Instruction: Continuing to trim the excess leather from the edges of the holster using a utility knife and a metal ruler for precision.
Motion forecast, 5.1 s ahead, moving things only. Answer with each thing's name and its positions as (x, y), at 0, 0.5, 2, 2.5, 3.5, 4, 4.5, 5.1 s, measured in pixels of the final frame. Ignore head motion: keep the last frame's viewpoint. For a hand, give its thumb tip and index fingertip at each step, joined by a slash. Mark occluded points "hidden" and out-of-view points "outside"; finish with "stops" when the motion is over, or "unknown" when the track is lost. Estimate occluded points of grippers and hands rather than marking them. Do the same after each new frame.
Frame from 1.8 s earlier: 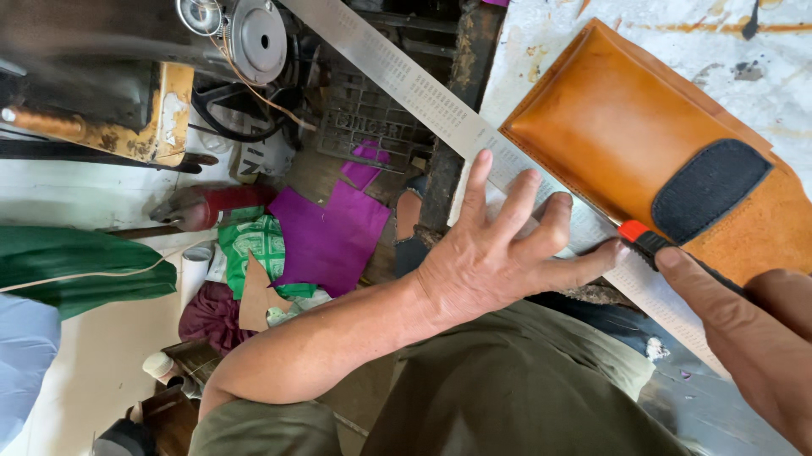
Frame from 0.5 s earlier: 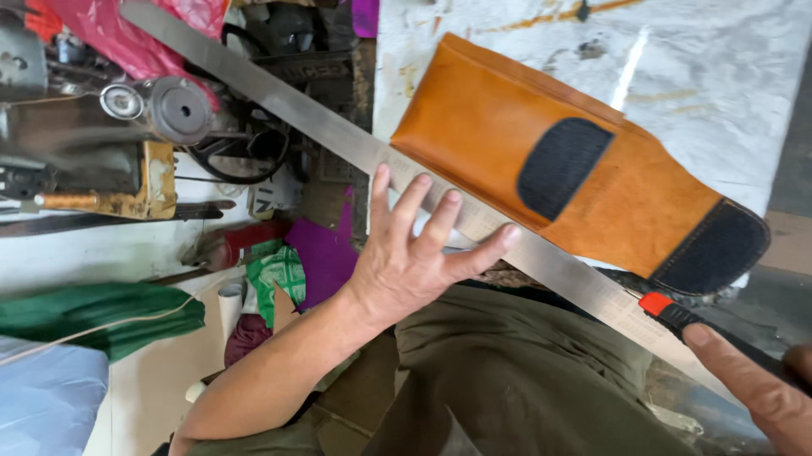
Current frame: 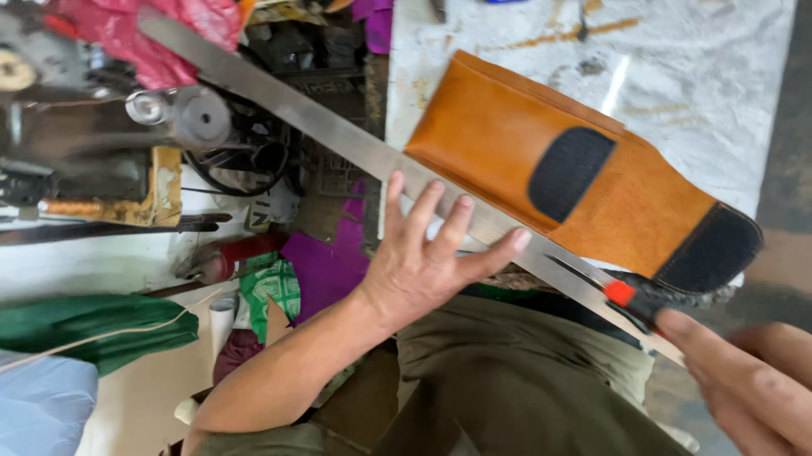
red and black utility knife: (650, 310) (462, 201) (528, 209) (555, 248) (709, 322) (513, 241) (442, 193) (429, 182)
long metal ruler: (438, 198) (386, 170) (385, 175) (404, 183) (412, 189) (387, 171) (370, 171) (378, 172)
left hand: (496, 231)/(522, 237) (475, 230)/(500, 240) (476, 238)/(490, 242) (478, 233)/(502, 239) (464, 226)/(506, 239) (460, 230)/(493, 237) (453, 229)/(464, 231) (452, 229)/(466, 228)
right hand: (716, 397)/(671, 340) (503, 237)/(467, 191) (601, 254)/(534, 226) (613, 298)/(566, 252) (736, 369)/(703, 348) (556, 271)/(524, 231) (477, 229)/(451, 184) (463, 221)/(434, 176)

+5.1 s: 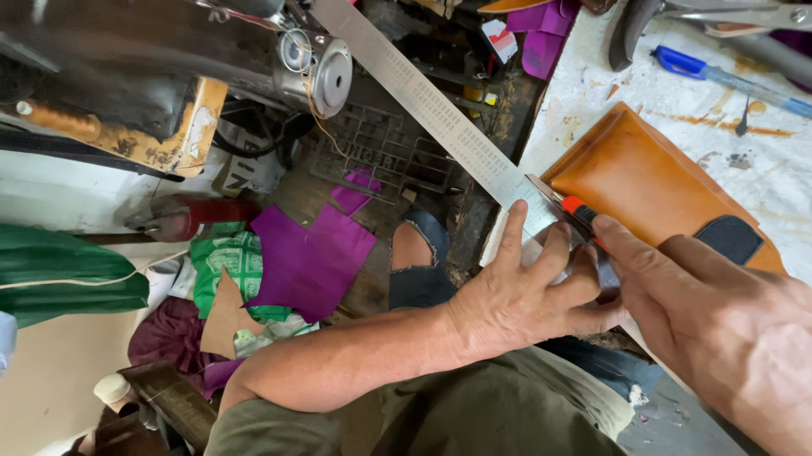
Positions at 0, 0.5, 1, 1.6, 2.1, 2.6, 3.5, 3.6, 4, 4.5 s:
red and black utility knife: (591, 223) (620, 250) (663, 298) (717, 354) (723, 385) (685, 340) (594, 235) (593, 235) (585, 227) (617, 254)
long metal ruler: (518, 193) (519, 195) (527, 204) (541, 216) (539, 217) (548, 217) (511, 196) (511, 196) (514, 199) (521, 202)
left hand: (587, 274)/(632, 283) (583, 276)/(638, 293) (579, 277)/(640, 296) (594, 282)/(649, 296) (596, 286)/(648, 300) (592, 269)/(652, 296) (581, 277)/(622, 289) (579, 275)/(619, 287) (582, 277)/(615, 283) (583, 278)/(630, 292)
right hand: (622, 273)/(604, 219) (656, 305)/(631, 253) (718, 336)/(671, 305) (763, 411)/(727, 356) (754, 433)/(753, 409) unknown

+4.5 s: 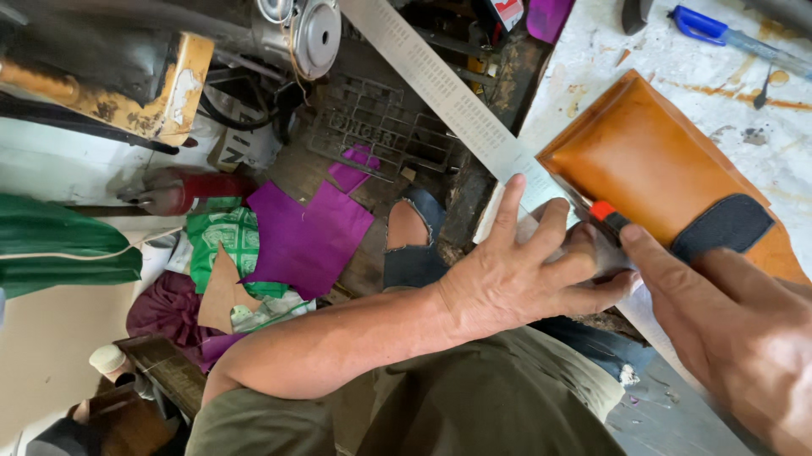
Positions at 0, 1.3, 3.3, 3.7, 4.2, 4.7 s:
red and black utility knife: (622, 228) (768, 366) hidden outside outside outside
long metal ruler: (523, 171) (559, 193) (567, 198) (552, 215) (555, 218) (556, 205)
thin leather strip: hidden hidden hidden (611, 244) (614, 238) (630, 271)
left hand: (584, 253)/(634, 266) (580, 244)/(653, 274) (589, 250)/(659, 272) (560, 255)/(632, 274) (598, 300)/(612, 237) (582, 238)/(595, 241)
right hand: (668, 299)/(637, 242) (790, 426)/(782, 366) unknown

